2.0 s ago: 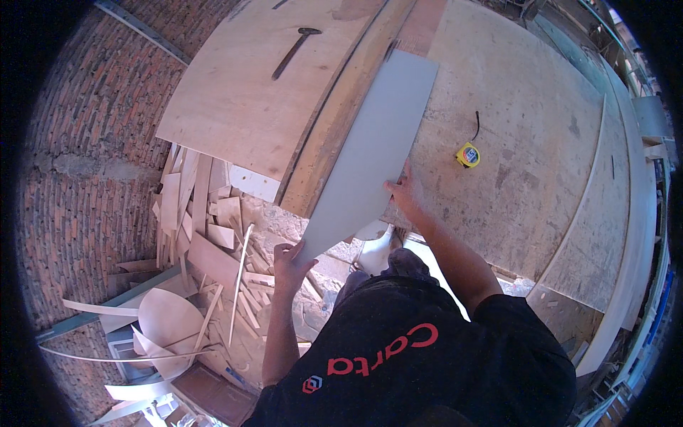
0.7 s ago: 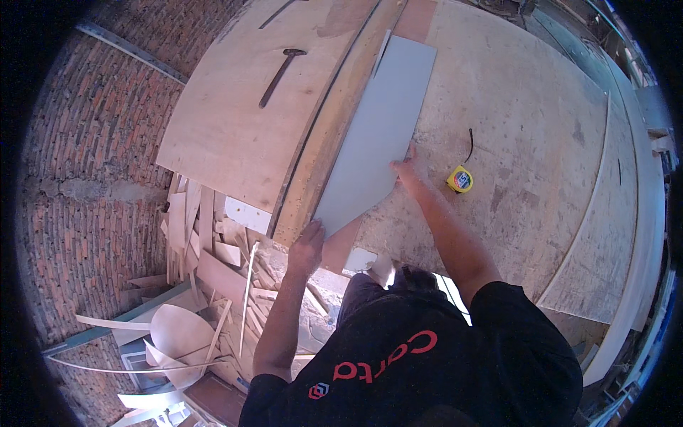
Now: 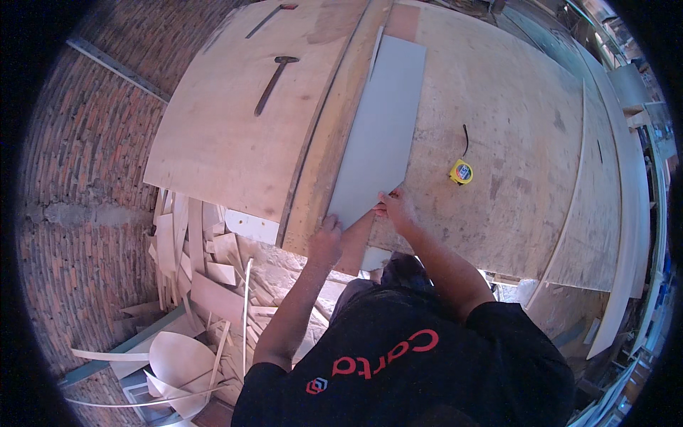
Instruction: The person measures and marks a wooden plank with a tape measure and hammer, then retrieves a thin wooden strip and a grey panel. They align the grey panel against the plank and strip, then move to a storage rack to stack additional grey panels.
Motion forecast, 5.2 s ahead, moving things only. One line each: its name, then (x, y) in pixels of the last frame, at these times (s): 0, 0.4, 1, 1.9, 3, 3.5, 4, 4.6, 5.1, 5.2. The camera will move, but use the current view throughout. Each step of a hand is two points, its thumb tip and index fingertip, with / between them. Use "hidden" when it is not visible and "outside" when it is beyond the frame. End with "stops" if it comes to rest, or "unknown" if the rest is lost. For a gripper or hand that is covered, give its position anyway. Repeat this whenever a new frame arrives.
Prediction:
grey panel with angled end: (379, 128) (380, 118) (384, 105) (389, 86) (390, 67) (392, 64) (395, 57) (391, 53) (395, 48) (396, 48)
left hand: (336, 236)/(339, 224) (337, 223)/(341, 211) (342, 199)/(345, 191) (351, 172)/(351, 168) (341, 155)/(341, 155) (345, 154)/(344, 143) (320, 219)/(312, 209) (324, 242)/(315, 229) stops
right hand: (379, 193)/(381, 193) (381, 180)/(383, 181) (384, 158)/(386, 161) (365, 159)/(370, 158) (375, 126)/(377, 128) (380, 117)/(381, 118) (384, 105)/(385, 106) (383, 100)/(381, 102) (387, 91)/(384, 94) (388, 90)/(384, 93)

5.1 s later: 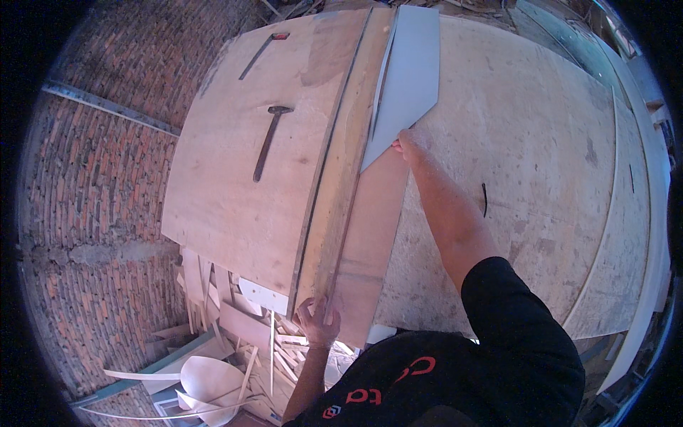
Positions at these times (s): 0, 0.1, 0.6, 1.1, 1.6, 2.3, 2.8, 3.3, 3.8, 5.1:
grey panel with angled end: (406, 78) (408, 77) (403, 78) (411, 72) (406, 67) (408, 62) (444, 64) (541, 134) (532, 276) (357, 292)
thin grey strip: hidden hidden hidden hidden hidden (384, 70) (461, 94) stops
left hand: (335, 312)/(325, 299) (335, 312)/(324, 298) (338, 306)/(321, 288) (343, 306)/(324, 285) (344, 311)/(322, 287) (344, 312)/(320, 286) (296, 248)/(285, 241) (416, 243)/(417, 238) (416, 306)/(421, 297) (297, 389)/(300, 379)
right hand: (401, 132)/(397, 134) (402, 131)/(397, 133) (402, 134)/(399, 136) (406, 127)/(402, 129) (403, 119)/(400, 124) (403, 109)/(400, 113) (455, 108)/(451, 112) (566, 199)/(563, 200) (474, 303)/(472, 301) (387, 290)/(403, 261)

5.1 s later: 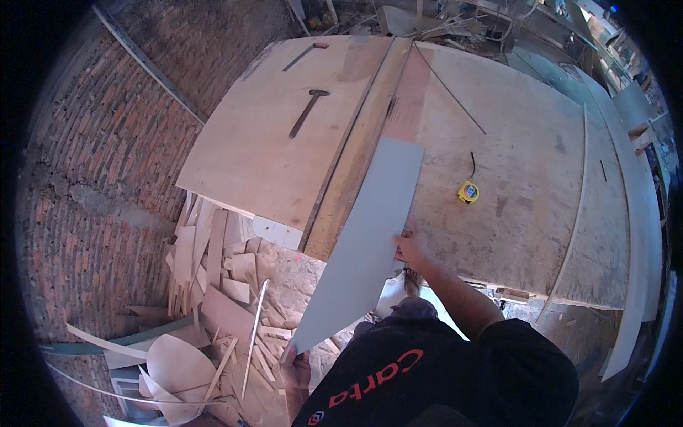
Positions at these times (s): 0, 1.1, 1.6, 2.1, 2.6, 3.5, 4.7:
grey panel with angled end: (368, 235) (380, 194) (382, 185) (387, 176) (384, 179) (386, 178) (394, 175)
thin grey strip: (451, 91) (451, 91) (451, 91) (451, 91) (451, 91) (460, 89) (504, 136)
left hand: (291, 347)/(295, 337) (303, 308)/(306, 302) (316, 298)/(320, 294) (324, 288)/(328, 285) (326, 281)/(330, 279) (325, 284)/(330, 282) (331, 277)/(337, 275)
right hand: (395, 238)/(408, 217) (403, 199)/(416, 180) (407, 192)/(418, 172) (409, 180)/(419, 160) (414, 198)/(421, 190) (493, 155)/(498, 156) (401, 227)/(403, 228)

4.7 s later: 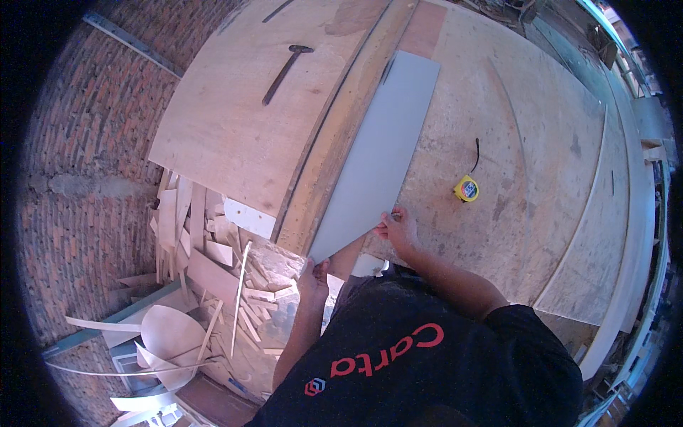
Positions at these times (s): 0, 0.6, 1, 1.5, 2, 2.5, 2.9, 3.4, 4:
grey panel with angled end: (382, 152) (384, 138) (387, 129) (392, 111) (395, 105) (397, 96) (402, 90) (404, 83) (409, 69)
left hand: (307, 259)/(314, 257) (328, 258)/(327, 239) (321, 244)/(323, 229) (330, 219)/(332, 206) (335, 204)/(336, 193) (339, 192)/(340, 185) (342, 183)/(343, 179) (355, 200)/(354, 184) (347, 262)/(340, 239)
right hand: (383, 213)/(387, 213) (388, 201)/(390, 200) (394, 180)/(395, 179) (400, 158)/(403, 159) (391, 163)/(392, 167) (377, 159)/(377, 161) (383, 152)/(383, 154) (391, 135)/(393, 136) (400, 112)/(402, 113)

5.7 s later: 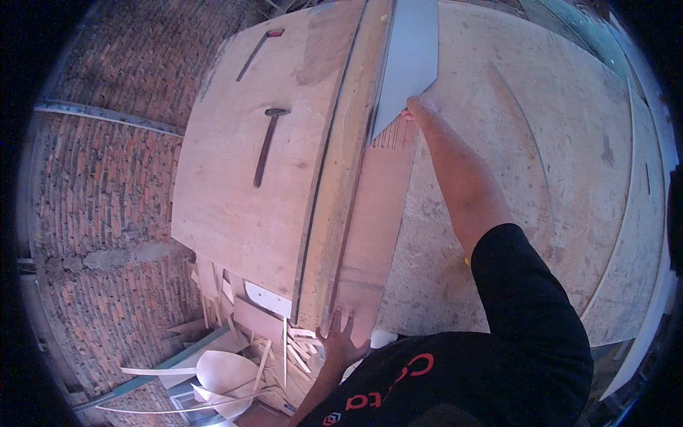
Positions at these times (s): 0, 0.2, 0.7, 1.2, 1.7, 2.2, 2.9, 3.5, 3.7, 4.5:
grey panel with angled end: (409, 59) (413, 55) (497, 93) (506, 82) (506, 82) (506, 82) (499, 92) (461, 165) (436, 212) (398, 250)
thin grey strip: (382, 66) (383, 64) (383, 64) (383, 64) (385, 65) (466, 61) (553, 248) stops
left hand: (369, 343)/(351, 314) (367, 340)/(350, 313) (371, 342)/(354, 314) (372, 348)/(354, 317) (374, 353)/(358, 323) (372, 347)/(353, 318) (368, 333)/(351, 306) (358, 302)/(366, 294) (359, 304)/(375, 301) (332, 360)/(334, 346)
right hand: (405, 98)/(407, 100) (412, 96)/(412, 97) (519, 151)/(522, 155) (409, 56)/(414, 54) (394, 56)/(397, 58) (475, 58)/(481, 60) (499, 141)/(524, 134) (442, 229)/(444, 219) (408, 292)/(410, 282) (411, 281)/(419, 266)

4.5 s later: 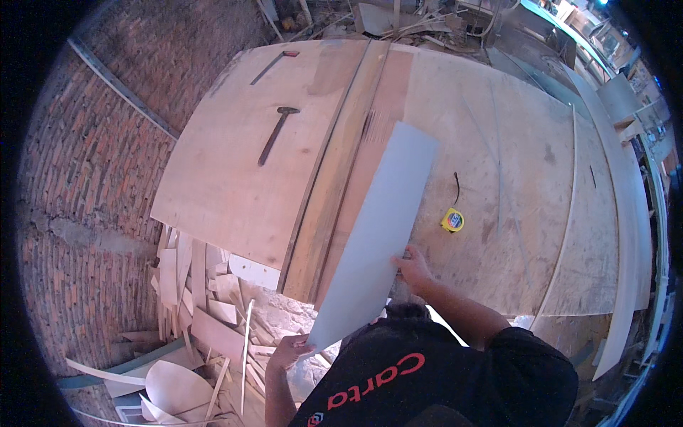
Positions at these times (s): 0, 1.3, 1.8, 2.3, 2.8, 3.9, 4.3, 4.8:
grey panel with angled end: (379, 235) (355, 233) (356, 228) (358, 223) (361, 211) (367, 185) (369, 184) (371, 179)
left hand: (315, 348)/(315, 336) (305, 341)/(296, 323) (322, 347)/(310, 311) (324, 334)/(311, 305) (329, 318)/(315, 293) (338, 285)/(323, 261) (342, 280)/(327, 258) (333, 278)/(331, 264)
right hand: (393, 258)/(398, 249) (373, 249)/(389, 223) (373, 248)/(387, 222) (376, 242)/(391, 217) (379, 227)/(391, 203) (384, 208)/(394, 198) (371, 239)/(372, 237) (374, 231)/(375, 228)

